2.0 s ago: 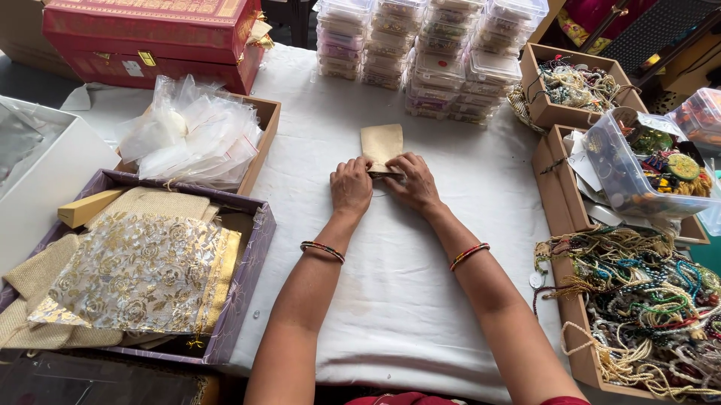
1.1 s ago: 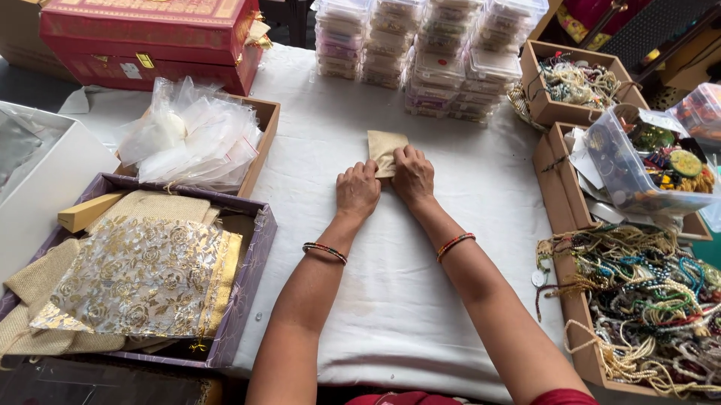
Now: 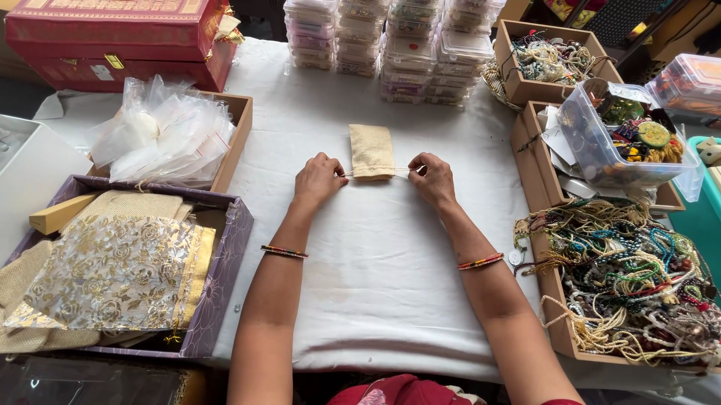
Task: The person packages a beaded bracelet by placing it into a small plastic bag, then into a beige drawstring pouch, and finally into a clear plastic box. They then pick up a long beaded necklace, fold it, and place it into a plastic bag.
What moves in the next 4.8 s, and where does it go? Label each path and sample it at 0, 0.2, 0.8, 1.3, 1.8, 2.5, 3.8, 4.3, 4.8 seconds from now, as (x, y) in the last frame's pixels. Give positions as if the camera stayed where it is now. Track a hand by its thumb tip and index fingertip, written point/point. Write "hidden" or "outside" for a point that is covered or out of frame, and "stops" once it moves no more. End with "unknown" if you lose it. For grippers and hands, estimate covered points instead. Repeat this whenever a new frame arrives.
beige drawstring pouch: (372, 152) (375, 152) (379, 140) (391, 178) (377, 158) (382, 161) (384, 175) (383, 167) (379, 170)
left hand: (348, 183)/(342, 177) (350, 172)/(346, 166) (376, 171)/(376, 163) (388, 147)/(385, 130) (374, 169)/(374, 167) (377, 173)/(375, 167) (383, 168)/(373, 168) (381, 170)/(371, 164) (377, 165)/(377, 164)
right hand: (414, 170)/(412, 167) (402, 160)/(401, 160) (389, 166)/(383, 159) (395, 154)/(394, 137) (386, 182)/(379, 171) (389, 175)/(385, 168) (387, 173)/(390, 165) (390, 172)/(397, 156) (382, 182)/(385, 163)

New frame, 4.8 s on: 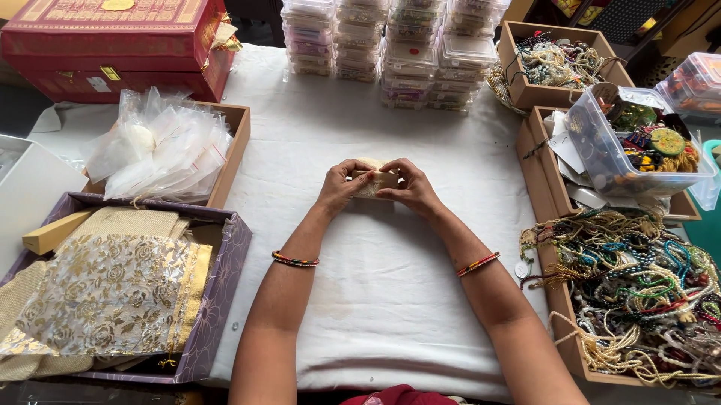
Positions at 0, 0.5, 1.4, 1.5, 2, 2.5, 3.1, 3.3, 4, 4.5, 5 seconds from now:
left hand: (372, 175)/(373, 173) (390, 202)/(378, 162) (377, 173)/(368, 154) (363, 181)/(363, 149) (365, 185)/(366, 177) (360, 180)/(361, 177) (375, 206)/(372, 192) (377, 198)/(369, 197) (371, 178)/(366, 178) (373, 183)/(368, 182) (372, 175)/(367, 174)
right hand: (377, 192)/(381, 172) (400, 159)/(410, 159) (381, 176)/(380, 173) (376, 191)/(374, 189) (381, 191)/(381, 178) (385, 205)/(375, 203) (387, 192)/(385, 185) (390, 191)/(390, 186) (390, 182)/(388, 162) (392, 183)/(394, 154) (387, 181)/(386, 165)

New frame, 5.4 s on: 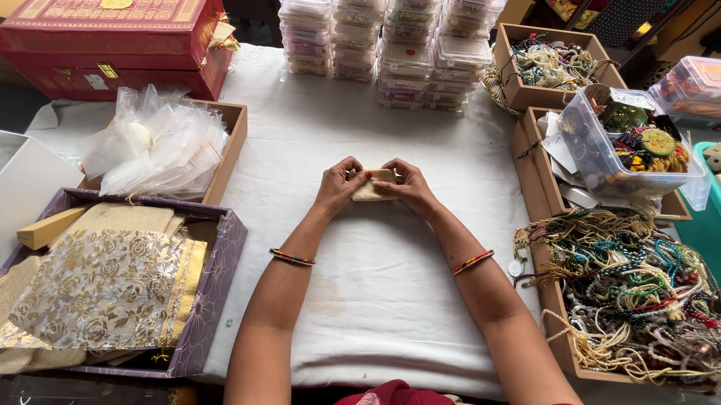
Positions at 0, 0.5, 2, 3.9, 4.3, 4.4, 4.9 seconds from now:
beige drawstring pouch: (375, 186) (378, 188) (375, 194) (375, 185) (373, 186) (373, 185) (421, 139)
small clear plastic box with red sticker: hidden hidden hidden hidden hidden outside (359, 171)
right hand: (377, 181)/(379, 172) (382, 174)/(388, 157) (376, 173)/(367, 171) (376, 170)/(380, 173) (374, 168)/(378, 171) (375, 166)/(378, 170) (435, 130)/(427, 138)

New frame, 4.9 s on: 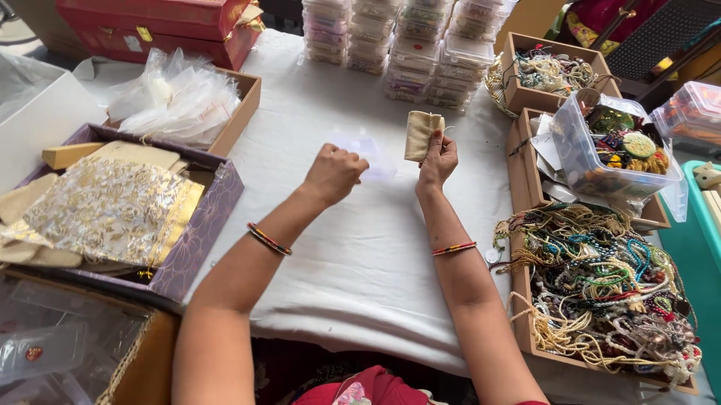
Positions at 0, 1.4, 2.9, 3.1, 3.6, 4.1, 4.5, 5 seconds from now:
beige drawstring pouch: (422, 136) (367, 169) (364, 171) (363, 171) (371, 177) hidden hidden hidden
small clear plastic box with red sticker: (360, 155) (376, 158) (369, 162) (374, 161) (374, 166) (366, 184) (360, 182) (365, 187)
left hand: (360, 175)/(356, 171) (359, 180)/(359, 171) (356, 168)/(345, 135) (356, 176)/(358, 156) (362, 184)/(345, 131) (361, 210)/(362, 187) (367, 204)/(369, 161) (363, 217)/(368, 161)
right hand: (435, 129)/(429, 137) (370, 182)/(373, 177) (369, 176)/(388, 144) (356, 190)/(359, 180) (398, 157)/(416, 136) (387, 164)/(384, 172) (368, 183)/(369, 161) (366, 217)/(368, 165)

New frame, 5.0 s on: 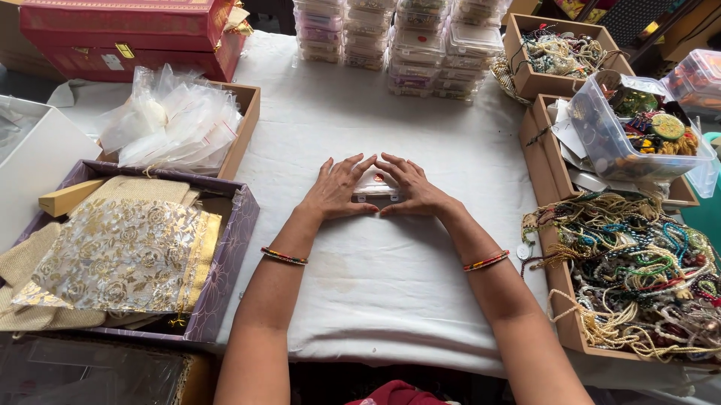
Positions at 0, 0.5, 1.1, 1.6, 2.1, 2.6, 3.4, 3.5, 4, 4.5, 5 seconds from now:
small clear plastic box with red sticker: (375, 188) (374, 174) (375, 172) (374, 170) (376, 172) (375, 172) (371, 173) (373, 177) (373, 175) (374, 168) (379, 118)
left hand: (377, 218)/(375, 159) (369, 185)/(364, 159) (369, 182)/(364, 157) (364, 191)/(365, 167) (366, 184)/(362, 155) (366, 191)/(362, 155) (365, 189)/(362, 168) (370, 201)/(363, 172) (362, 212)/(364, 176) (366, 186)/(364, 158) (369, 188)/(350, 134)
right hand: (381, 219)/(375, 164) (387, 186)/(386, 163) (391, 180)/(387, 159) (385, 183)/(387, 168) (380, 184)/(386, 155) (393, 181)/(387, 160) (396, 175)/(386, 159) (399, 178)/(385, 161) (398, 202)/(387, 170) (392, 180)/(391, 159) (394, 127)/(400, 114)

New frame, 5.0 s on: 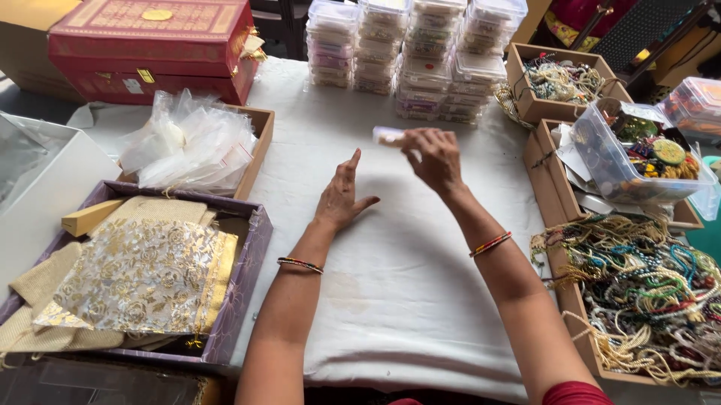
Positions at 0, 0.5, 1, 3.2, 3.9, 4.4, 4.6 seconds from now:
small clear plastic box with red sticker: (392, 137) (421, 56) (432, 60) (432, 60) (432, 60) hidden hidden
dark beaded necklace with cream cord: hidden hidden hidden hidden (432, 216) (449, 226) (447, 226)
left hand: (380, 205)/(363, 152) (374, 198)/(367, 179) (380, 200)/(372, 181) (366, 183)/(360, 173) (403, 215)/(402, 187) (415, 218)/(417, 211) (412, 207)/(419, 202)
right hand: (404, 146)/(410, 134) (436, 64)/(432, 62) (440, 99)/(451, 71) unknown

